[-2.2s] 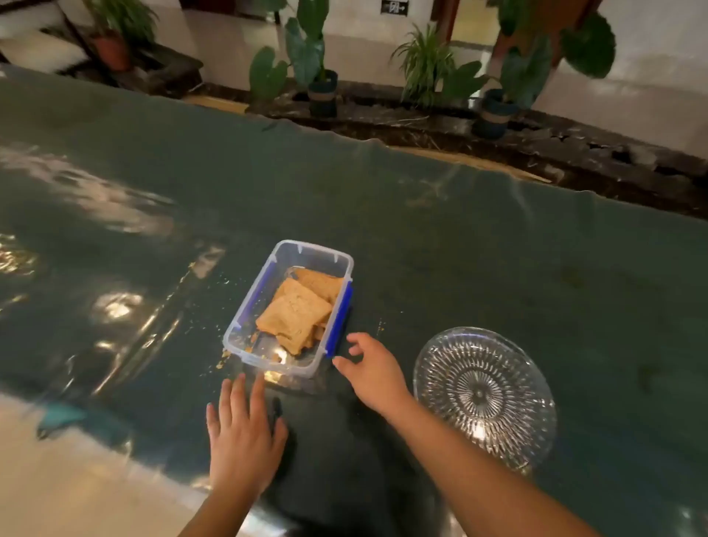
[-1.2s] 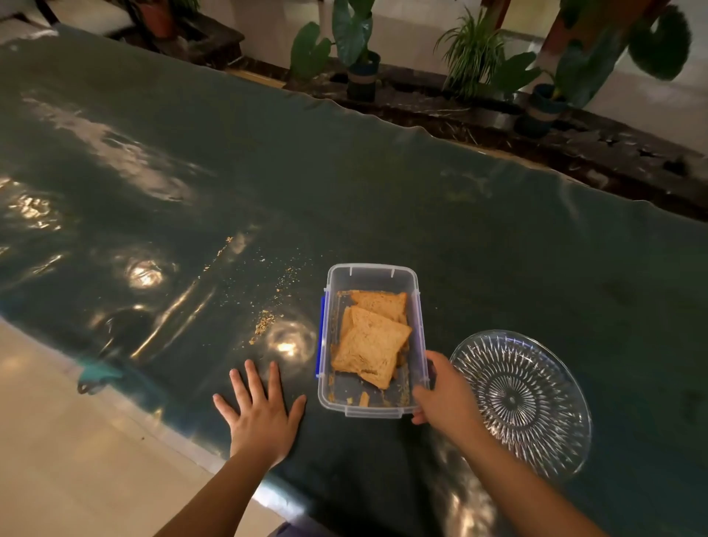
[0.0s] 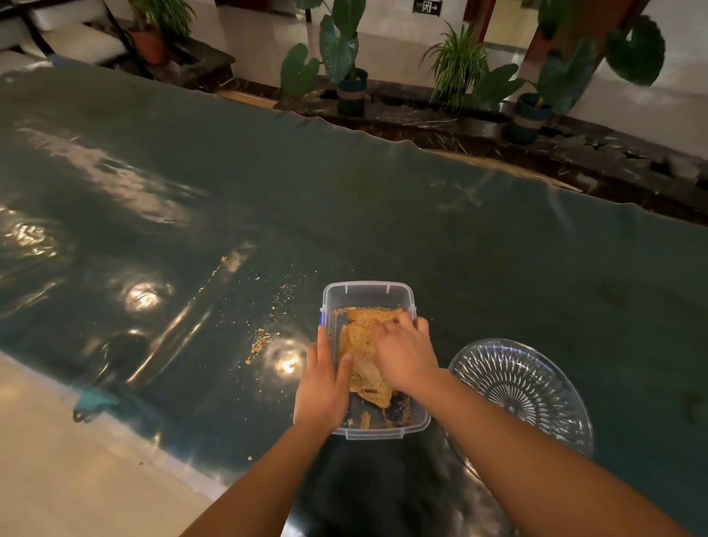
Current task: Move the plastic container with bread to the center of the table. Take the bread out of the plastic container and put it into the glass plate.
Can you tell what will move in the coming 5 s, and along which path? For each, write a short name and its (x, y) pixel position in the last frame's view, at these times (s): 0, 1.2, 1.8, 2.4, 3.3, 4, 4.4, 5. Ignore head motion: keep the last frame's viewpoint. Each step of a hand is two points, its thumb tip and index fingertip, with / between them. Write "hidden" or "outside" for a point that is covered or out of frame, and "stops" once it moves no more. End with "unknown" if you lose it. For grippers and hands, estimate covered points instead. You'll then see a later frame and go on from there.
clear plastic container with blue clips: (371, 360) (374, 360) (380, 355) (380, 355) (380, 353) (380, 354) (385, 356) (378, 355)
bread slice: (370, 360) (460, 377) (527, 411) (521, 404) (526, 381) stops
bread slice: hidden (461, 327) (494, 382) (484, 390) hidden hidden hidden hidden
bread slice: (371, 316) (371, 316) (371, 316) (371, 316) (380, 341) (380, 370) (381, 382) (522, 355)
bread slice: hidden (383, 372) (383, 372) (383, 372) (383, 372) (374, 402) (370, 412) (465, 353)
left hand: (350, 354)/(322, 323) (352, 355)/(324, 323) (358, 348)/(333, 314) (359, 348)/(332, 314) (360, 346)/(334, 312) (360, 345)/(334, 313) (363, 346)/(338, 312) (341, 339)/(342, 304)
right hand: (373, 349)/(374, 325) (454, 368)/(468, 348) (525, 406)/(537, 396) (520, 398)/(534, 378) (378, 342)/(386, 307) (368, 367)/(378, 341) (371, 370)/(380, 347) (516, 346)/(520, 331)

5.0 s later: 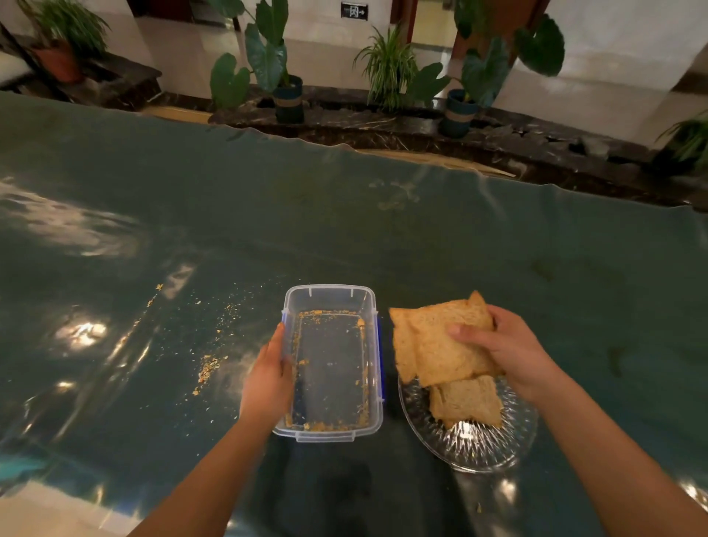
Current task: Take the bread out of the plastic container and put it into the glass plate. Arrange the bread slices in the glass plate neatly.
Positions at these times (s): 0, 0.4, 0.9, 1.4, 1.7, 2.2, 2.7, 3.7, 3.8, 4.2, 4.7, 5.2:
clear plastic container with blue clips: (329, 362) (307, 348) (309, 345) (301, 342) stops
bread slice: hidden hidden hidden hidden hidden (469, 366) (470, 368) (479, 333) (475, 336) (462, 355) (486, 338) (506, 335)
bread slice: (454, 341) (476, 384) (478, 388) (477, 387) (475, 388) (475, 407) (477, 411) (479, 373) (480, 382) (478, 415) (477, 394) (473, 415)
bread slice: (404, 348) (440, 384) (439, 384) (446, 383) (446, 374) (445, 389) (445, 392) (449, 348) (448, 358) (445, 393) (449, 361) (438, 397)
left hand: (288, 352)/(285, 317) (264, 332)/(274, 300) (287, 327)/(281, 298) (446, 385)/(450, 372) (448, 382)/(461, 372) (442, 391)/(446, 363) (446, 405)/(458, 385) (453, 368)/(457, 341) (448, 378)/(449, 348) (449, 419)/(448, 387) (457, 371)/(443, 351) (448, 380)/(453, 371)
right hand: (449, 333)/(453, 317) (482, 377)/(487, 365) (492, 385)/(501, 373) (492, 385)/(502, 377) (485, 386)/(497, 374) (484, 409)/(503, 391) (484, 407)/(501, 392) (485, 370)/(506, 360) (486, 379)/(506, 365) (486, 410)/(503, 389) (485, 388)/(502, 372) (482, 413)/(500, 391)

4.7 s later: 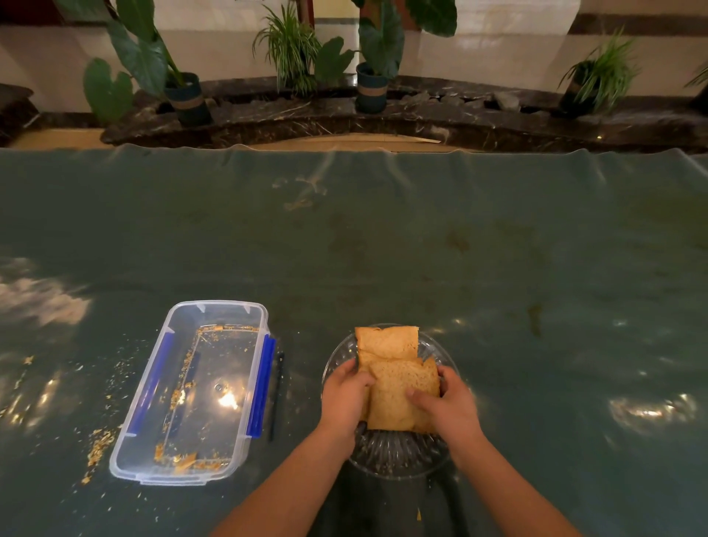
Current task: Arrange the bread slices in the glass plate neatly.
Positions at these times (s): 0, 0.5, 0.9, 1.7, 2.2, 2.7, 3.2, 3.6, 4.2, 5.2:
bread slice: (403, 394) (400, 418) (401, 422) (406, 430) (405, 423) (398, 421) (382, 395) (428, 386) (423, 390) (418, 392)
bread slice: (364, 371) (356, 415) (362, 420) (366, 416) (364, 411) (357, 408) (341, 381) (362, 393) (360, 392) (364, 400)
left hand: (373, 380)/(360, 359) (364, 393)/(370, 380) (364, 413)/(378, 395) (379, 436)/(367, 394) (378, 430)/(371, 386) (370, 423)/(354, 383) (347, 384)/(335, 365) (348, 387)/(331, 363) (343, 390)/(330, 362) (358, 352)/(351, 324)
right hand: (407, 388)/(423, 366) (406, 417)/(422, 388) (410, 416)/(422, 392) (417, 424)/(427, 405) (414, 414)/(424, 393) (406, 411)/(413, 392) (392, 382)/(398, 371) (440, 371)/(444, 361) (433, 376)/(444, 355) (415, 367)/(412, 346)

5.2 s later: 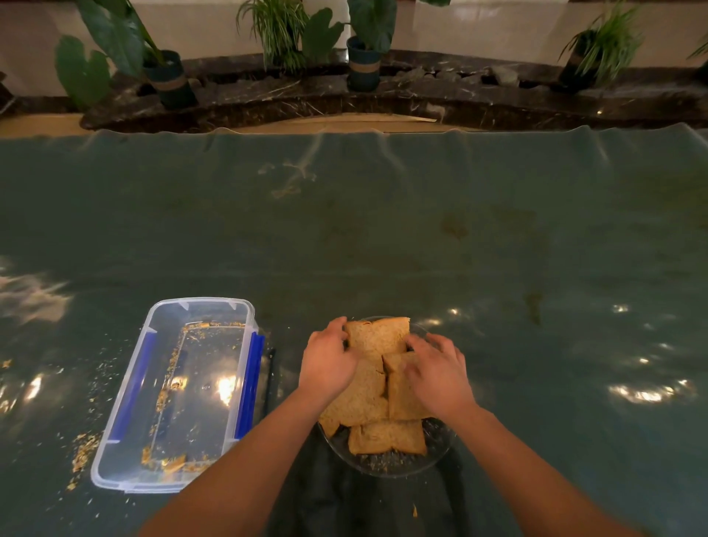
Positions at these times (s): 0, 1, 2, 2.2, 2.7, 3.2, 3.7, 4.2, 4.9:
left hand: (350, 348)/(342, 317) (343, 420)/(345, 357) (329, 396)/(315, 359) (325, 394)/(309, 357) (318, 398)/(299, 363) (321, 404)/(308, 374) (327, 389)/(312, 353) (331, 389)/(310, 347) (337, 393)/(324, 361)
right hand: (409, 361)/(406, 339) (428, 428)/(425, 406) (446, 389)/(445, 368) (449, 383)/(448, 361) (455, 390)/(452, 371) (450, 422)/(446, 398) (447, 386)/(444, 363) (445, 387)/(444, 359) (446, 395)/(445, 367)

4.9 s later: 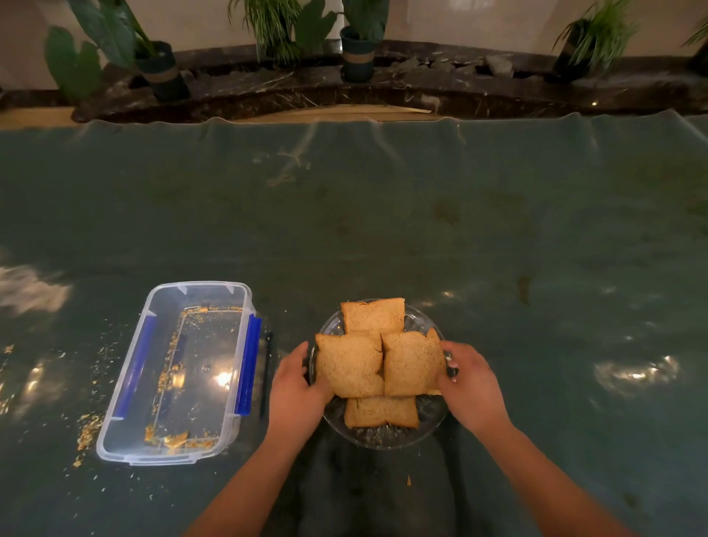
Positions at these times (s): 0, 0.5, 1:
left hand: (333, 369)/(321, 340) (336, 387)/(328, 352) (350, 426)/(358, 407)
right hand: (439, 372)/(438, 345) (427, 376)/(424, 349) (422, 423)/(417, 420)

